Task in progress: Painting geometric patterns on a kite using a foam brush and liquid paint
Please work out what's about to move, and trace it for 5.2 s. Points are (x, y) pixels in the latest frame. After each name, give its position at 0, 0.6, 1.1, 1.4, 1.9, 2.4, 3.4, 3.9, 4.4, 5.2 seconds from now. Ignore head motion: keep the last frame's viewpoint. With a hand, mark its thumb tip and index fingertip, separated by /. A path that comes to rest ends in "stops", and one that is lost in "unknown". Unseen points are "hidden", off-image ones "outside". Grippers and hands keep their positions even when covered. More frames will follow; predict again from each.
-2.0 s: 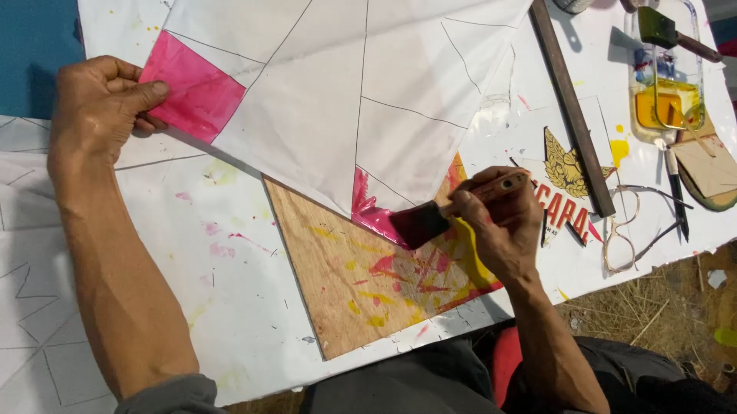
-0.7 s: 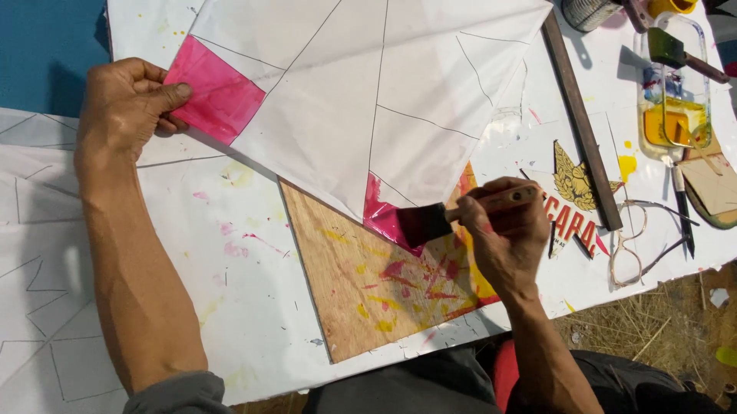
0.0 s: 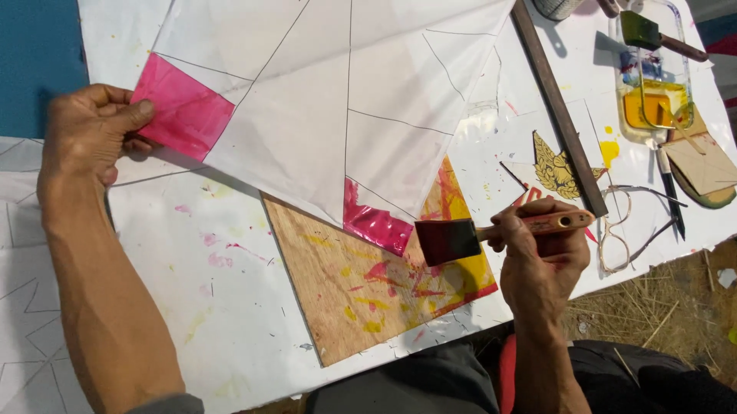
white kite with pink shapes: (322, 69) (230, 80) (255, 153) (263, 156) (243, 158) (216, 171) (213, 163) stops
foam brush with pink-stained wooden handle: (493, 232) (517, 229) (485, 184) (479, 174) (483, 166) (469, 130) (442, 113) (441, 107) (447, 104) (434, 119)
left hand: (159, 104)/(141, 106) (152, 243)/(142, 230) (213, 312)/(206, 348) (310, 105)/(324, 101) (388, 76)/(381, 73) (346, 51)/(336, 53) (365, 68)/(339, 51) stops
right hand: (510, 214)/(525, 211) (541, 244)/(559, 234) (492, 199)/(502, 189) (476, 192)/(483, 182) (483, 178)/(502, 168) (468, 142)/(482, 131) (441, 121)/(452, 110) (438, 115)/(449, 102) (445, 109)/(455, 98) (434, 126)/(442, 115)

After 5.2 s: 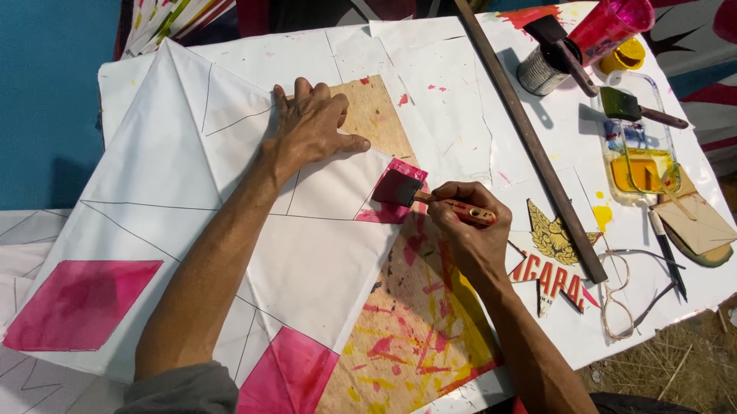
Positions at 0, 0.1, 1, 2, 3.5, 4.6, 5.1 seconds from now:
foam brush with pink-stained wooden handle: (431, 199) (431, 201) (421, 212) (413, 221) (430, 204) (433, 160) (414, 146)
right hand: (431, 206)/(439, 195) (431, 207)/(439, 197) (426, 219)/(427, 209) (416, 230)/(420, 219) (439, 213)/(438, 196) (431, 141)/(433, 131) (406, 136)/(411, 132)

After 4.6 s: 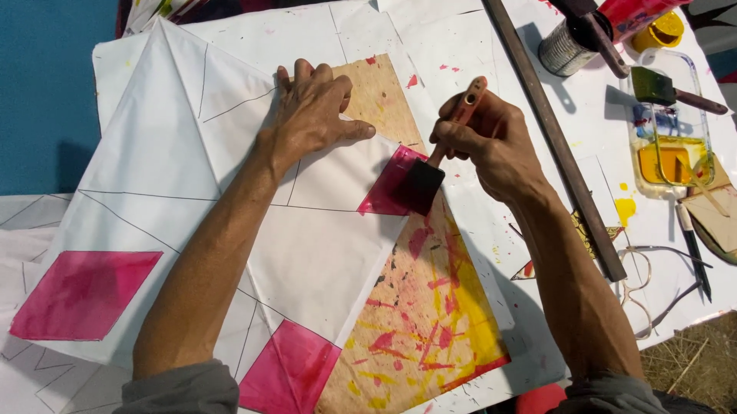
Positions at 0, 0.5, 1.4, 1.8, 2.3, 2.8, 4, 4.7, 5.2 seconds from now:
white kite with pink shapes: (221, 230) (221, 230) (221, 230) (229, 225) (244, 226) (246, 227) (226, 262) (286, 243) (286, 242)
foam brush with pink-stained wooden handle: (440, 149) (420, 134) (477, 106) (527, 178) (562, 259) (547, 259) (520, 237) (469, 167) (442, 162)
left hand: (371, 136)/(339, 110) (371, 137)/(338, 113) (372, 137)/(338, 114) (280, 63)/(271, 67) (96, 94)/(90, 102) (81, 131)/(71, 162) (284, 96)/(250, 106) (366, 160)/(381, 121) (371, 195)/(392, 152)
right hand: (438, 130)/(441, 118) (411, 123)/(417, 119) (487, 87)/(488, 71) (543, 152)/(549, 140) (588, 238)/(588, 228) (570, 237)/(572, 228) (540, 227)/(542, 211) (463, 160)/(474, 146) (430, 160)/(438, 142)

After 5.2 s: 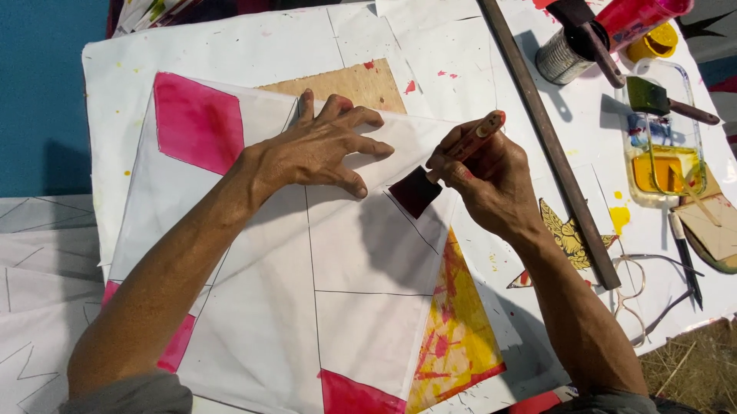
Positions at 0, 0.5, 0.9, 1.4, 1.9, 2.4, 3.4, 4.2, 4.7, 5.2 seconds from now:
white kite with pink shapes: (282, 247) (273, 242) (262, 232) stops
foam brush with pink-stained wooden handle: (441, 169) (446, 164) (430, 148) (414, 146) (414, 146) (424, 152) (439, 170) (449, 176) (448, 179) (456, 185)
left hand: (368, 201)/(391, 157) (349, 201)/(381, 139) (335, 190)/(371, 134) (335, 189)/(371, 135) (336, 188)/(369, 136) (334, 190)/(370, 135) (338, 190)/(369, 135) (345, 187)/(367, 135) stops
right hand: (429, 167)/(437, 149) (440, 153)/(447, 138) (420, 137)/(427, 123) (400, 138)/(408, 123) (403, 136)/(408, 121) (417, 142)/(422, 128) (435, 157)/(440, 146) (446, 165)/(453, 153) (443, 171)/(449, 157) (450, 175)/(459, 162)

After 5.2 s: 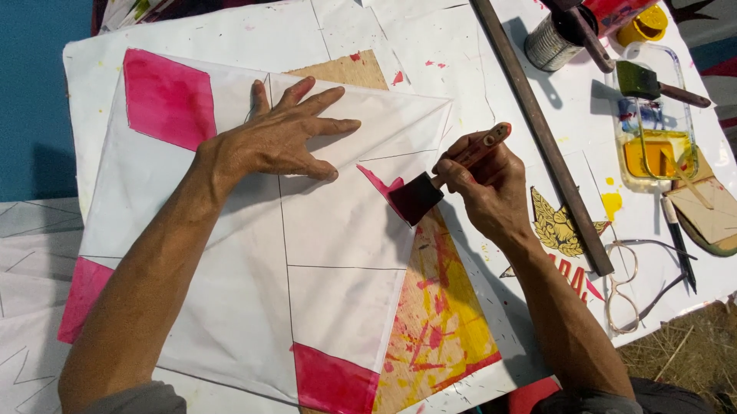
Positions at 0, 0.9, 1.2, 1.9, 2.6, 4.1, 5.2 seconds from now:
foam brush with pink-stained wooden handle: (446, 176) (440, 162) (449, 148) (468, 145) (467, 183) (476, 185) (484, 172)
left hand: (333, 183)/(357, 128) (332, 184)/(356, 129) (332, 184)/(356, 129) (335, 182)/(357, 129) (335, 181)/(355, 129) (351, 139)/(353, 108) (370, 117)/(379, 97)
right hand: (440, 166)/(448, 153) (435, 150)/(443, 139) (445, 132)/(455, 121) (465, 131)/(474, 122) (460, 173)/(472, 163) (479, 182)/(489, 183) (484, 157)/(497, 158)

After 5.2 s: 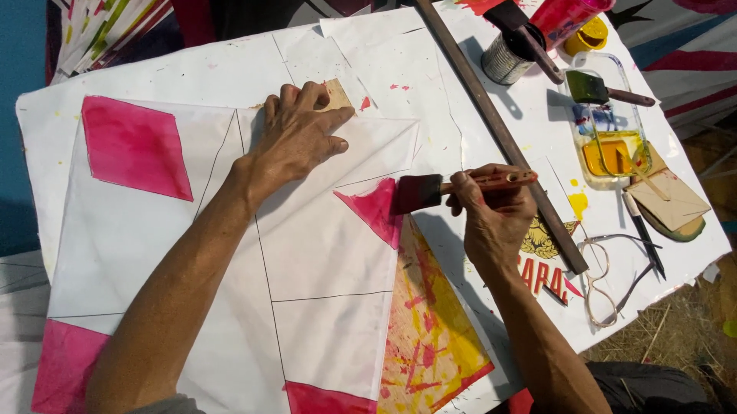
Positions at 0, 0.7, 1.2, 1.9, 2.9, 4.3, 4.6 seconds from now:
white kite with pink shapes: (233, 265) (232, 265) (232, 265) (232, 265) (232, 269) hidden (329, 239)
foam brush with pink-stained wooden handle: (458, 187) (455, 184) (461, 201) (461, 225) (514, 278) (640, 305) (667, 295)
left hand: (343, 142)/(350, 121) (343, 141)/(353, 117) (342, 142)/(352, 117) (339, 144)/(346, 127) (412, 123)/(409, 115) unknown
right hand: (456, 173)/(469, 173) (453, 167)/(463, 171) (461, 191)/(471, 188) (460, 215)/(468, 214) (530, 269)/(538, 270) (668, 299)/(675, 298) (708, 289)/(704, 279)

